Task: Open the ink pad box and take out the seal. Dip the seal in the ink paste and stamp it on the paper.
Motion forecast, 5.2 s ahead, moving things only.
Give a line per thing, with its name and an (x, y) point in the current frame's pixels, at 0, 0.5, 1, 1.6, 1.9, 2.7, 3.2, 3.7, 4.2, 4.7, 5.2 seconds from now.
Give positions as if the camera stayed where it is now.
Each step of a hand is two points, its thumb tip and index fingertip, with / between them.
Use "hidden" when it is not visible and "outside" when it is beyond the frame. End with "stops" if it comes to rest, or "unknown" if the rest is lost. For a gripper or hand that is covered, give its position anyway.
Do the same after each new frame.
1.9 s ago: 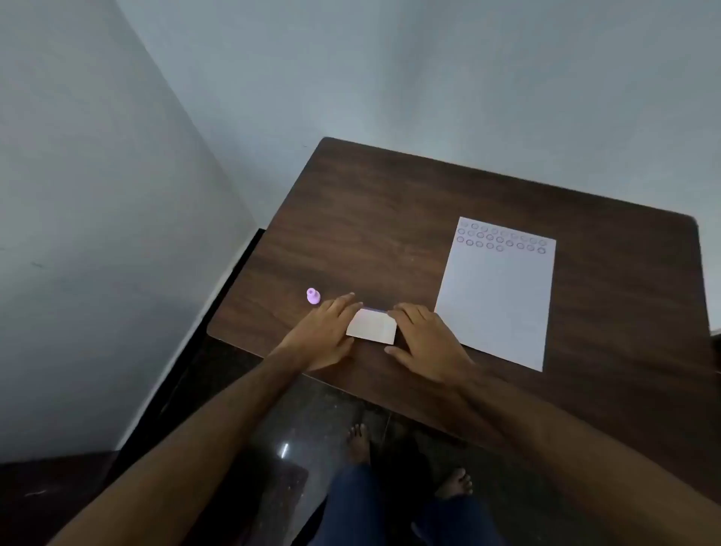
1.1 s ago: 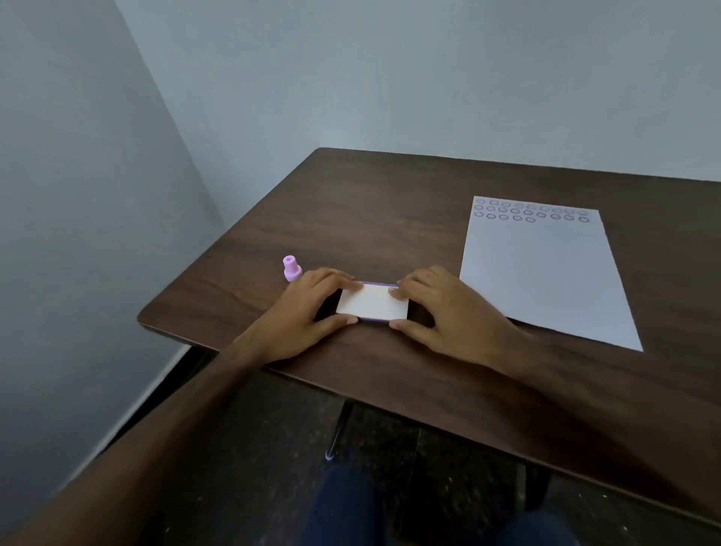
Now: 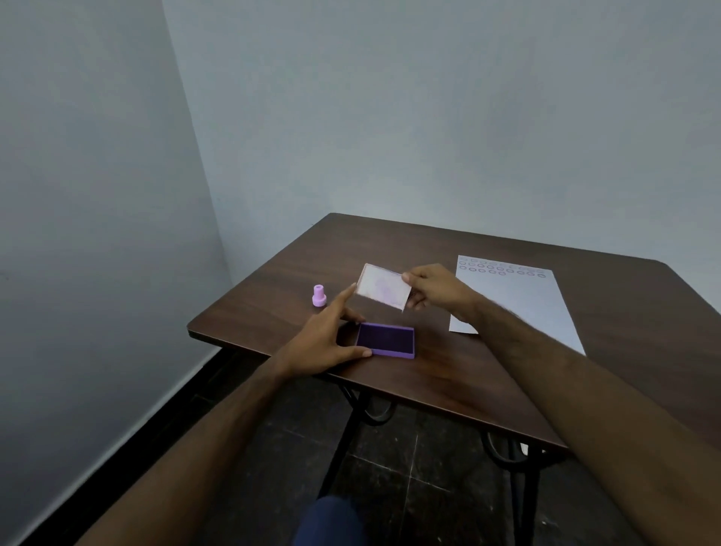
white ink pad lid: (384, 286) (380, 304) (365, 301) stops
small pink seal stamp: (319, 295) (319, 295) (319, 295) (319, 303) (321, 293) (394, 321) (371, 334) (371, 332) (370, 333) (370, 333) (379, 313)
left hand: (372, 349)/(358, 283) (372, 348)/(363, 290) (322, 303)/(303, 290) (324, 306)/(308, 303) (326, 305)/(313, 306) (374, 350)/(371, 316) (374, 352)/(371, 324) (374, 353)/(368, 326) (374, 353)/(363, 331) (373, 353)/(363, 331) (374, 350)/(370, 324)
right hand: (405, 277)/(399, 290) (401, 293)/(401, 299) (356, 281)/(356, 279) (311, 295)/(323, 298) (317, 283)/(325, 290) (390, 319)/(390, 314) (370, 331)/(370, 330) (367, 332)/(366, 329) (368, 335)/(361, 331) (368, 335)/(364, 331) (378, 319)/(381, 313)

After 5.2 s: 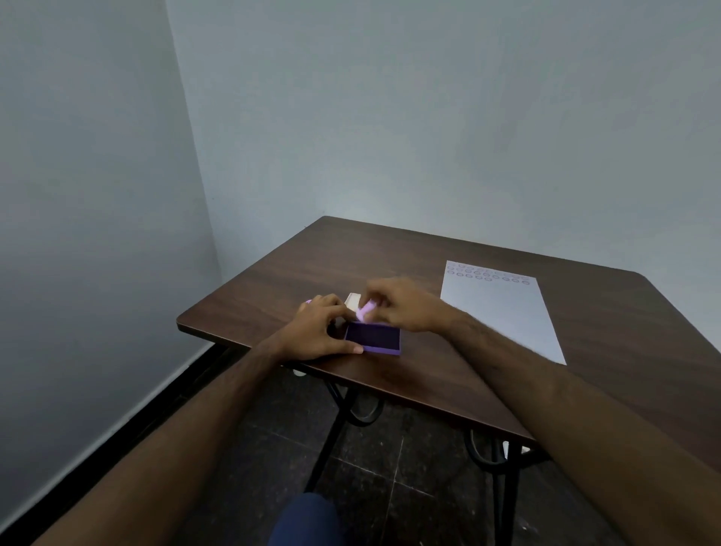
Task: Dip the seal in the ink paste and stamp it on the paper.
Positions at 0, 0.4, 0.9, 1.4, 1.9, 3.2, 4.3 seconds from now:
small pink seal stamp: (366, 311) (493, 284) (519, 325) (621, 377) (551, 336) (519, 362) (515, 364)
white stamped paper sheet: (499, 305) (499, 305) (506, 314) (555, 377) (591, 410) (593, 420) (593, 420)
left hand: (360, 347)/(357, 322) (398, 317)/(402, 302) (477, 334)/(475, 316) (490, 348)/(486, 329) (496, 379)/(502, 366) (504, 375)/(505, 348) (503, 377)/(502, 347)
right hand: (365, 316)/(368, 310) (490, 278)/(484, 284) (525, 329)/(522, 328) (626, 381)/(619, 380) (557, 336)/(547, 334) (514, 361)/(514, 357) (520, 367)/(519, 363)

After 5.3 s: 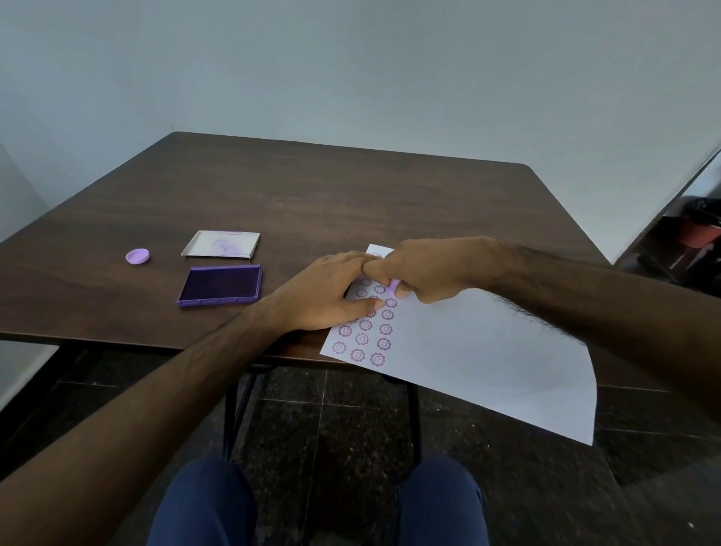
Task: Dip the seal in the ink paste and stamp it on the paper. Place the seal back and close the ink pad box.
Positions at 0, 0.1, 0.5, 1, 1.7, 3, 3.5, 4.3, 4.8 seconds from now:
small pink seal stamp: (393, 287) (393, 288) (393, 288) (394, 289) (362, 230) (217, 255) (253, 278) (154, 215) (128, 243)
round pink seal cap: (137, 257) (137, 257) (137, 257) (137, 257) (137, 257) (202, 251) (255, 278) (162, 225) (140, 253)
left hand: (381, 301)/(382, 266) (381, 300)/(382, 266) (380, 301)/(381, 267) (380, 300)/(382, 267) (278, 247)/(293, 228) (207, 268)/(198, 234) (264, 293)/(256, 253) (179, 227)/(167, 211) (146, 248)/(129, 251)
right hand: (404, 294)/(389, 292) (403, 295)/(390, 291) (404, 294)/(389, 289) (400, 293)/(388, 291) (370, 230)/(358, 233) (238, 254)/(232, 248) (262, 277)/(268, 265) (246, 204)/(240, 193) (264, 238)/(260, 234)

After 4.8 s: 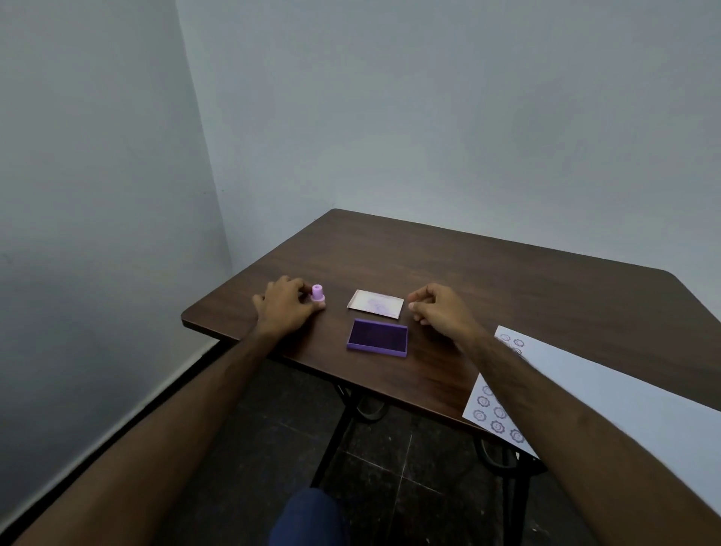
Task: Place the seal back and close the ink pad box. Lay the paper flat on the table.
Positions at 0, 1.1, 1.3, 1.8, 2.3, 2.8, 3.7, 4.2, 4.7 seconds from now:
white ink pad lid: (375, 304) (391, 285) (397, 279) (388, 303) (385, 309) (382, 312) (379, 337) (379, 336) (398, 338)
left hand: (326, 298)/(311, 298) (357, 283)/(357, 270) (360, 281)/(360, 263) (351, 303)/(357, 295) (347, 309)/(355, 301) (346, 315)/(351, 309) (348, 345)/(354, 330) (356, 348)/(360, 325) (403, 356)/(408, 328)
right hand: (412, 306)/(409, 302) (418, 293)/(418, 290) (422, 295)/(429, 285) (415, 313)/(413, 305) (408, 321)/(410, 313) (408, 320)/(406, 315) (415, 339)/(397, 326) (396, 350)/(394, 327) (453, 339)/(448, 313)

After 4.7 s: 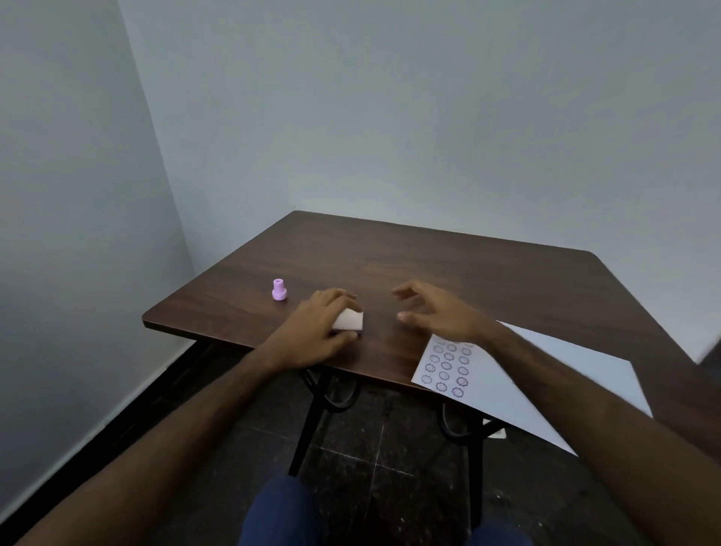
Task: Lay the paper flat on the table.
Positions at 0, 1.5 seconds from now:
white stamped paper sheet: (535, 379) (459, 293)
left hand: (356, 334)/(360, 310) (440, 281)/(430, 261)
right hand: (399, 315)/(395, 294) (453, 280)/(471, 267)

